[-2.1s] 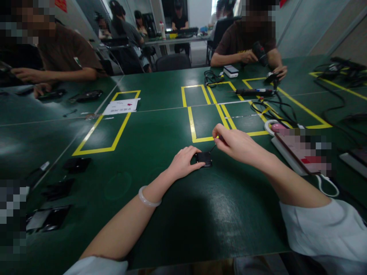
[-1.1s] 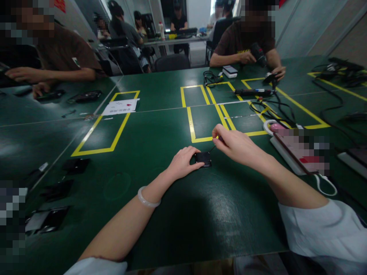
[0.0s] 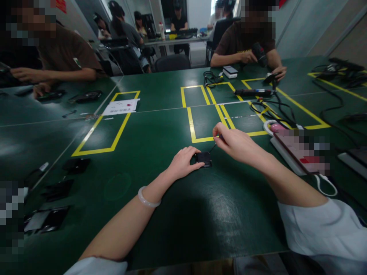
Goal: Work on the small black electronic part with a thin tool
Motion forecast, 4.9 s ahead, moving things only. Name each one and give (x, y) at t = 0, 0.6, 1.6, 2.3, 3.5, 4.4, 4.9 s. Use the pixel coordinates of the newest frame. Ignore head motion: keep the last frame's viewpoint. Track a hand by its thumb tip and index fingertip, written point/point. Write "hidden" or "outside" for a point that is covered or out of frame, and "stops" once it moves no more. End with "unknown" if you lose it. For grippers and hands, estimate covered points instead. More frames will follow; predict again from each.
right hand: (215, 138)/(215, 137) (214, 138)/(215, 137) (212, 140)/(214, 140) (215, 139)/(214, 137) (212, 138)/(214, 137) (215, 139)/(213, 136) (213, 133)/(222, 135)

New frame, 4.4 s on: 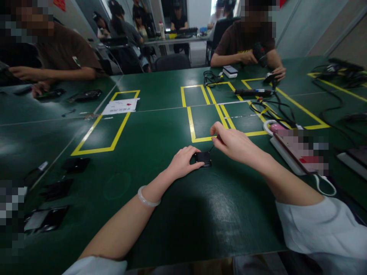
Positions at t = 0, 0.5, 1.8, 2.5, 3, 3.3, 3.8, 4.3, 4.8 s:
right hand: (214, 139)/(212, 135) (212, 132)/(221, 135) (212, 139)/(212, 138) (211, 138)/(214, 138) (210, 137)/(213, 137) (215, 138)/(213, 135) stops

